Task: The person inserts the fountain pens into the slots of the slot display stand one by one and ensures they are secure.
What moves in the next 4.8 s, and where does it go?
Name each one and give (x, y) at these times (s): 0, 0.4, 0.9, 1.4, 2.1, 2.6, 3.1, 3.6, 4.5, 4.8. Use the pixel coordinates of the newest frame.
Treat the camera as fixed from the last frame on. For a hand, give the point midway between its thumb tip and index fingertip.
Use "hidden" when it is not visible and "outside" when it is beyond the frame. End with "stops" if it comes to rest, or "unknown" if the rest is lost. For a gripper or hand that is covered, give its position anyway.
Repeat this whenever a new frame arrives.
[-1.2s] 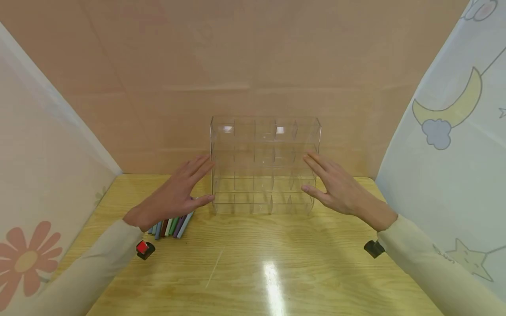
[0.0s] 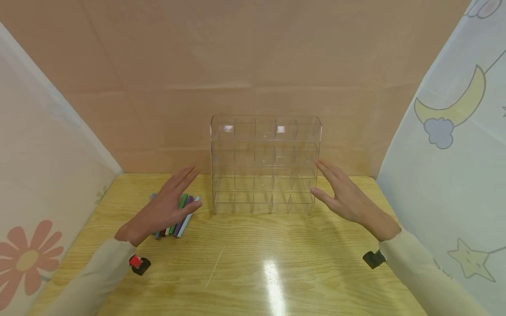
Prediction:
left hand: (201, 187) (192, 188) (186, 188) (181, 189) (172, 193) (168, 194) (162, 196) (159, 197) (150, 200) (149, 201)
right hand: (319, 176) (321, 178) (321, 183) (325, 184) (320, 189) (317, 192) (315, 193) (314, 193) stops

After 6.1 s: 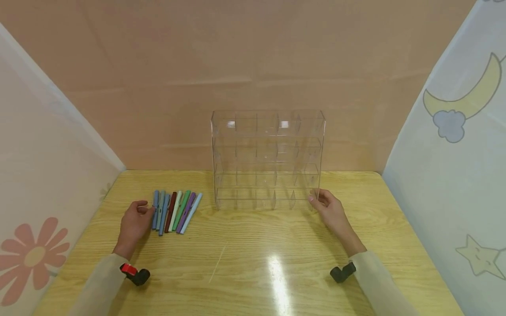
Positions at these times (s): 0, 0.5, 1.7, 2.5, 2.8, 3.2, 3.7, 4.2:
blue fountain pen: (155, 210) (155, 209) (153, 208) (148, 206) (144, 205) (137, 206) stops
left hand: (148, 207) (150, 209) (152, 212) (148, 210) (144, 207) (136, 206) (132, 204) (135, 201)

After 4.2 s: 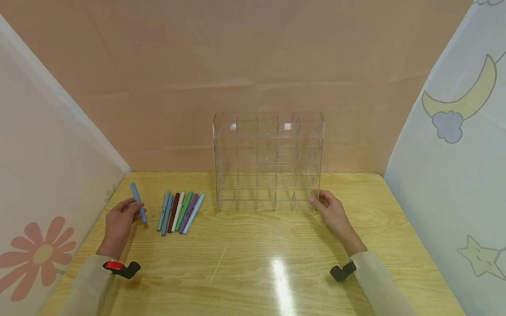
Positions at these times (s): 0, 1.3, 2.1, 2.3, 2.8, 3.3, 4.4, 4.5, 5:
blue fountain pen: (139, 204) (144, 194) (152, 190) (155, 190) (160, 189) (165, 187) (180, 188) (183, 187) (195, 186)
left hand: (139, 202) (141, 194) (151, 191) (153, 190) (158, 188) (162, 183) (182, 186) (184, 186) (197, 185)

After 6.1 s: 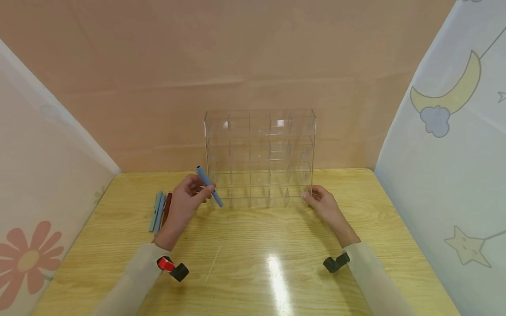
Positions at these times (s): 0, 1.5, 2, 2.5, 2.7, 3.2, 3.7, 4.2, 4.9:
blue fountain pen: (210, 186) (246, 189) (258, 190) (267, 188) (269, 188) (276, 187) (281, 183) (285, 181) (287, 183)
left hand: (212, 186) (250, 187) (261, 189) (272, 187) (274, 187) (281, 187) (287, 183) (291, 180) (293, 183)

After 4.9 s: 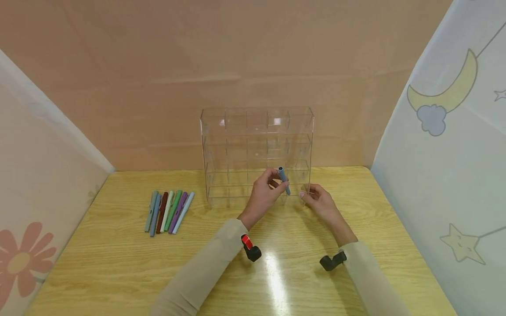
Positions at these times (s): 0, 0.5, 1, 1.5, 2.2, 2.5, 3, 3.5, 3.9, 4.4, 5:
blue fountain pen: (285, 182) (287, 186) (290, 193) stops
left hand: (291, 182) (294, 188) (294, 191) (288, 189) (285, 190) stops

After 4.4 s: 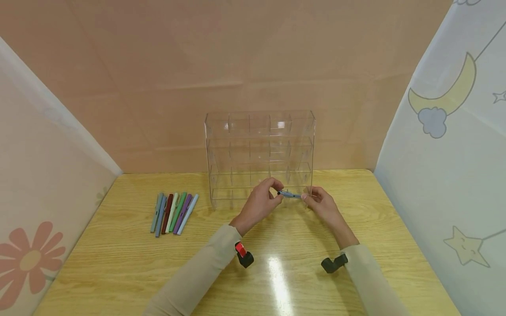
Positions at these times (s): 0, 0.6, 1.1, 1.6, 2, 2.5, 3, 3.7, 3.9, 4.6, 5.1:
left hand: (288, 195) (285, 193) (273, 195) (260, 195) (251, 198) (242, 204) (223, 210) (193, 211) (185, 209) (166, 204) (154, 203)

